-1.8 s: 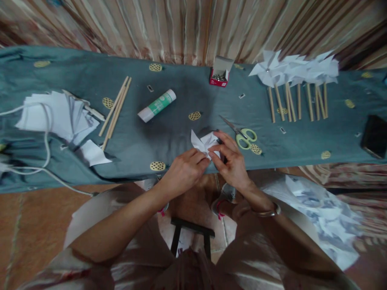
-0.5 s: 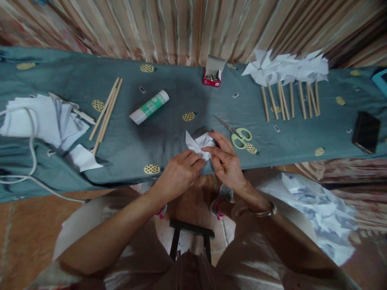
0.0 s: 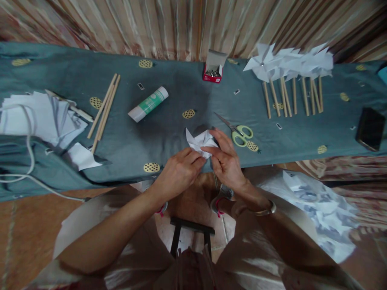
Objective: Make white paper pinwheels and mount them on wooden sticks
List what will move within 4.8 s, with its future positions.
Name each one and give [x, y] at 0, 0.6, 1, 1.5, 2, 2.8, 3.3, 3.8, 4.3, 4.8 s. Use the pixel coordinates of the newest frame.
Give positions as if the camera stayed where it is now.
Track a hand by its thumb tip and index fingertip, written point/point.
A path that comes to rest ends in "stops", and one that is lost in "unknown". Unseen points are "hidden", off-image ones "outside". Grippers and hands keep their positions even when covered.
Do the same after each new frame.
white paper pinwheel: [200, 145] [201, 144] [201, 144] [201, 144] [203, 144] [210, 128] [206, 130] [206, 133] [209, 135] [205, 132]
left hand: [202, 165]/[202, 163] [202, 165]/[203, 162] [202, 165]/[203, 162] [203, 164]/[205, 161] [204, 164]/[206, 157] [216, 135]/[212, 135] [211, 135]/[206, 133] [213, 138]/[207, 136] [216, 142]/[209, 137] [207, 136]/[203, 134]
right hand: [213, 153]/[199, 151] [214, 152]/[200, 149] [214, 153]/[200, 149] [217, 152]/[203, 143] [214, 149]/[214, 132] [219, 128]/[226, 113] [214, 134]/[218, 115] [207, 133]/[215, 122] [207, 134]/[213, 124] [206, 137]/[212, 124]

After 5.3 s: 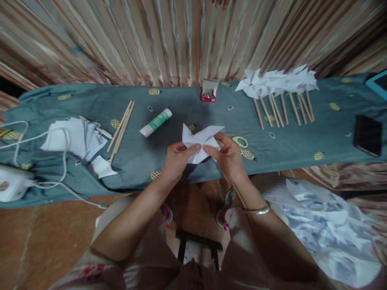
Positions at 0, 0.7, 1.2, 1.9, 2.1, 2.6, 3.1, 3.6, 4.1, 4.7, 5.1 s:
white paper pinwheel: [201, 143] [201, 143] [186, 138] [181, 134] [184, 137] [184, 138] [185, 137] [170, 128] [178, 127] [183, 128] [185, 129]
left hand: [204, 146]/[201, 144] [205, 146]/[200, 145] [188, 140]/[186, 138] [184, 135]/[181, 135] [187, 138]/[184, 138] [188, 139]/[185, 140] [187, 139]/[185, 139] [175, 130]/[171, 127] [182, 129]/[177, 126] [186, 129]/[182, 128] [188, 130]/[183, 128]
right hand: [201, 147]/[209, 138] [202, 146]/[209, 137] [209, 138]/[210, 135] [213, 98]/[208, 98] [211, 95]/[206, 94] [205, 96]/[203, 94] [208, 89]/[205, 91] [203, 144]/[200, 149] [204, 153]/[201, 155] [208, 154]/[204, 156] [208, 156]/[205, 159]

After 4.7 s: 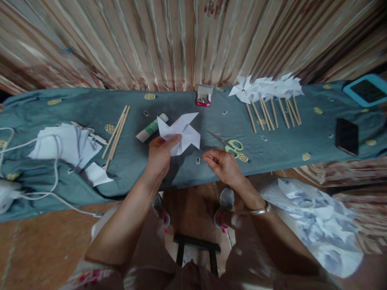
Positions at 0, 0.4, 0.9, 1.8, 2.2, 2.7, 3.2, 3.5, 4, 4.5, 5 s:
white paper pinwheel: [181, 134] [182, 135] [186, 137] [190, 140] [200, 145] [203, 147] stops
left hand: [184, 135]/[179, 134] [185, 136]/[181, 134] [189, 139]/[185, 137] [193, 142]/[189, 140] [203, 148]/[200, 147] [207, 151]/[203, 150] [208, 152]/[202, 152] [208, 153]/[203, 152] [209, 153]/[202, 152] stops
right hand: [205, 158]/[201, 160] [205, 160]/[202, 162] [206, 161]/[205, 161] [211, 156]/[210, 156] stops

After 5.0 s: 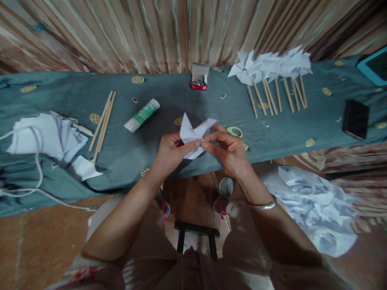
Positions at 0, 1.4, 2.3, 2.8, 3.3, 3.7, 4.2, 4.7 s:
left hand: [205, 143]/[199, 142] [206, 143]/[199, 144] [204, 141]/[198, 141] [199, 137]/[195, 135] [204, 138]/[201, 136] [204, 144]/[199, 139] stops
right hand: [202, 144]/[203, 144] [202, 146]/[207, 144] [200, 143]/[205, 142] [203, 141]/[210, 131] [203, 144]/[204, 140] [204, 142]/[205, 141] [202, 141]/[203, 142] [200, 141]/[202, 143]

